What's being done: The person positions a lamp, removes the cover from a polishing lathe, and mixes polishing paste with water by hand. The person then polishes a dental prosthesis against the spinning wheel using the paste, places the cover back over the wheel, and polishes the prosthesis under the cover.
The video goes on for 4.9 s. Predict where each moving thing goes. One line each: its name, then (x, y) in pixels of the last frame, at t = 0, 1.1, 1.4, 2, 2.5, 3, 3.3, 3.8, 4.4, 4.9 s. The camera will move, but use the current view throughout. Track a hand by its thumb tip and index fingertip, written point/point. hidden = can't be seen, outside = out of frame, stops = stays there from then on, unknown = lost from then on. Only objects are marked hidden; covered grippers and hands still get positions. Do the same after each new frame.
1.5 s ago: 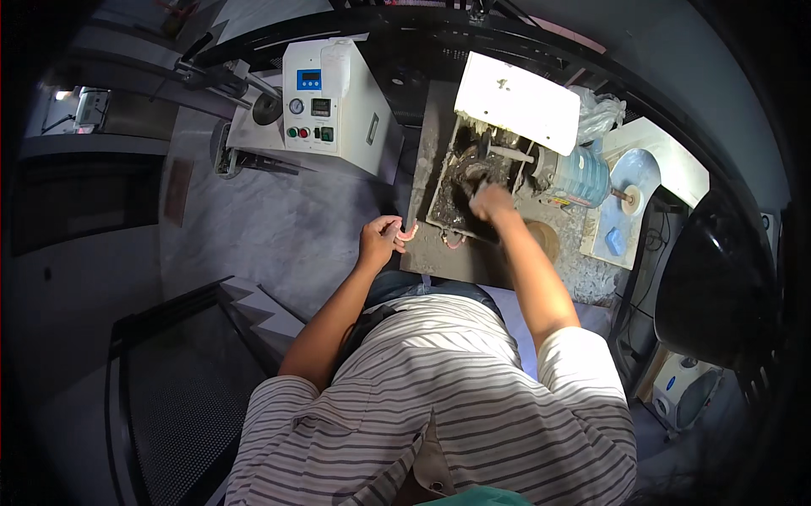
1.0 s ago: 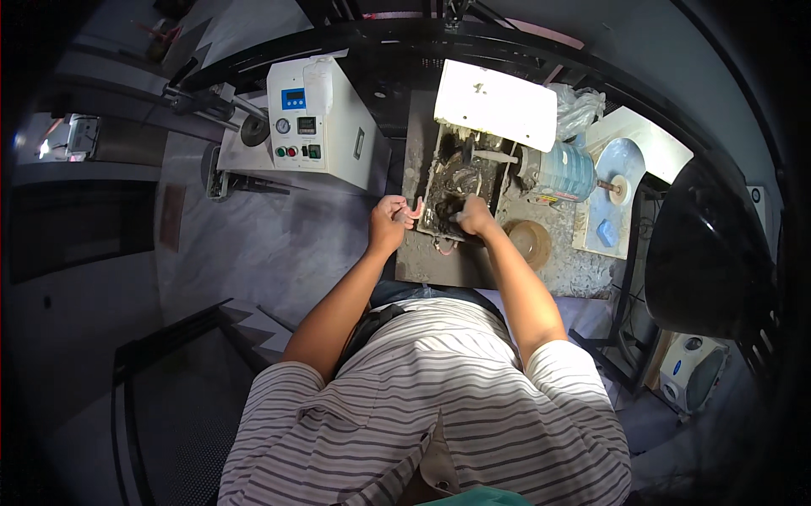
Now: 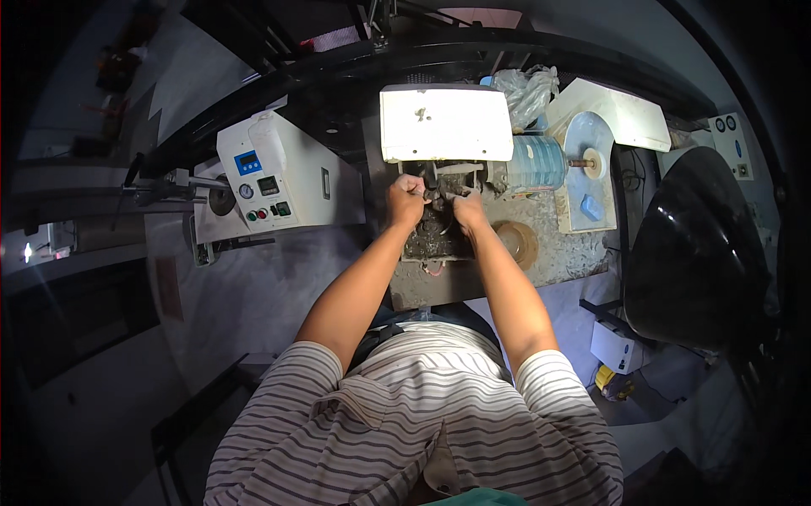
left hand: (419, 185)/(422, 182) (412, 194)/(413, 192) (416, 199)/(419, 196) (417, 183)/(421, 178) (413, 180)/(416, 175) (410, 179)/(415, 175) (414, 181)/(418, 174) (418, 180)/(419, 176) (404, 202)/(409, 194) (409, 202)/(417, 193)
right hand: (448, 197)/(448, 192) (425, 255)/(429, 240) (440, 220)/(442, 206) (451, 191)/(447, 184) (449, 185)/(450, 188) (447, 186)/(450, 187) (449, 192)/(447, 192) (453, 186)/(452, 184) (423, 253)/(427, 228) (438, 228)/(436, 207)

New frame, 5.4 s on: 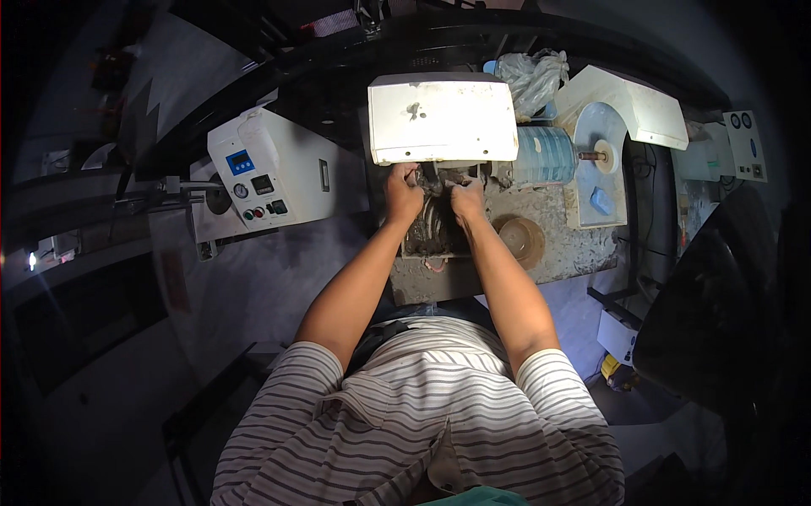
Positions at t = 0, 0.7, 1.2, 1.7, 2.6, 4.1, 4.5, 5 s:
pink dental prosthesis: (423, 181) (430, 183) (431, 184) (433, 192) (431, 191) (426, 198) (425, 186) (428, 186)
left hand: (410, 179)/(414, 165) (416, 173)/(420, 165) (419, 178)/(417, 167) (422, 181)/(423, 175) (420, 181)/(423, 174) (416, 191)/(417, 186) (419, 175)/(422, 169) (418, 179)/(421, 173)

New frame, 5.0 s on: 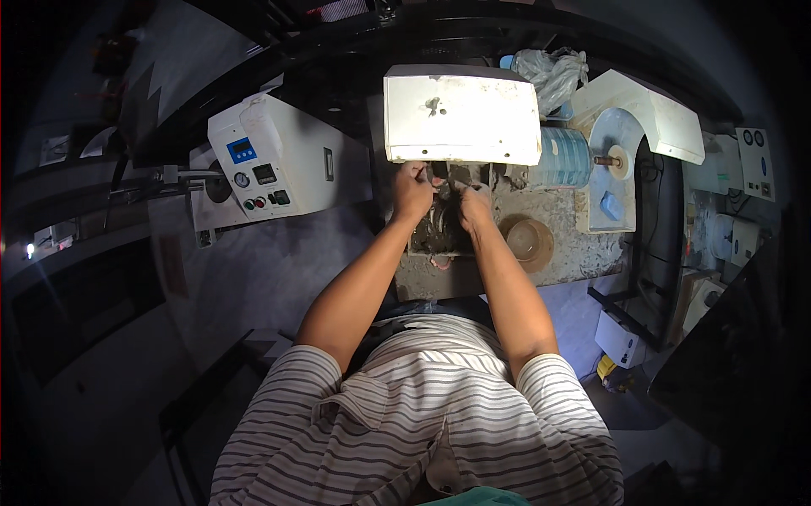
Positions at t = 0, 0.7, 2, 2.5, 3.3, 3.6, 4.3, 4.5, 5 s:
pink dental prosthesis: (436, 181) (440, 188) (428, 185) (439, 186) (426, 186) (425, 194) (433, 183) stops
left hand: (426, 173)/(429, 167) (430, 178)/(430, 178) (419, 181)/(424, 177) (427, 179)/(428, 174) (426, 181)/(419, 182) (417, 188)/(416, 185) (424, 179)/(431, 170) (421, 170)/(425, 164) (423, 173)/(423, 169)
right hand: (454, 182)/(452, 175) (451, 188)/(447, 181) (448, 193)/(444, 184) (455, 190)/(448, 183) (444, 210)/(451, 189) (426, 249)/(427, 236) (458, 190)/(455, 179) (457, 184)/(452, 177) (450, 188)/(443, 181)

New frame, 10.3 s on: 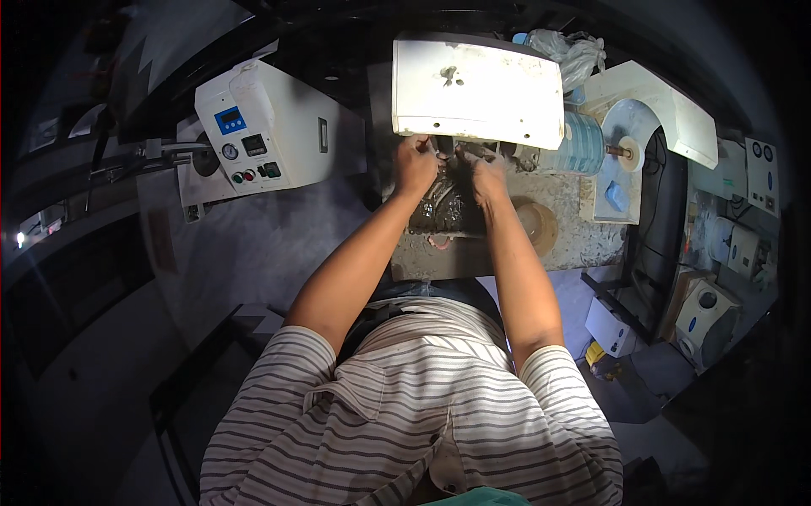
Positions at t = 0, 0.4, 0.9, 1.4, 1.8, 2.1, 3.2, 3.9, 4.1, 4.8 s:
pink dental prosthesis: (441, 157) (446, 159) (441, 157) (440, 155) (445, 156) (441, 156) (455, 155) (452, 155) (448, 155) (428, 177)
left hand: (429, 141)/(435, 143) (435, 148)/(436, 143) (430, 145)/(434, 143) (430, 147)/(436, 144) (433, 147)/(437, 142) (427, 145)/(431, 141) (437, 153)/(435, 146) (435, 150)/(438, 144) (434, 150)/(436, 142) (410, 172)/(417, 168)
right hand: (464, 153)/(462, 145) (473, 146)/(472, 142) (467, 148)/(470, 143) (467, 153)/(467, 145) (469, 150)/(469, 144) (466, 150)/(466, 145) (473, 149)/(473, 144) (474, 146)/(472, 143) (472, 145)/(471, 141) (440, 226)/(444, 204)

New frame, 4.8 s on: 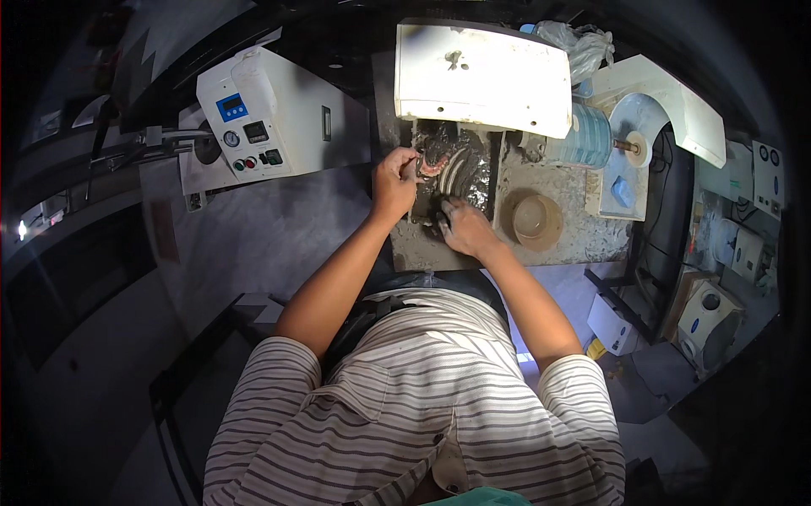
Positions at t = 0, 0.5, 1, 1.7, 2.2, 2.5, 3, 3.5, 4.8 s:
pink dental prosthesis: (431, 167) (446, 179) (448, 150) (450, 150) (453, 161) (452, 149) (457, 159) (438, 168) hidden
left hand: (412, 161)/(420, 158) (433, 171)/(443, 169) (439, 146)/(449, 135) (440, 141)/(445, 131) (444, 155)/(452, 151) (444, 142)/(453, 135) (451, 156)/(455, 149) (430, 165)/(434, 155) (449, 135)/(448, 138)
right hand: (443, 217)/(447, 195) (480, 166)/(466, 160) (469, 154)/(483, 140) (473, 145)/(473, 141) (467, 173)/(474, 163) (471, 157)/(475, 149) (470, 175)/(479, 165) (448, 214)/(458, 187) (489, 152)/(495, 146)

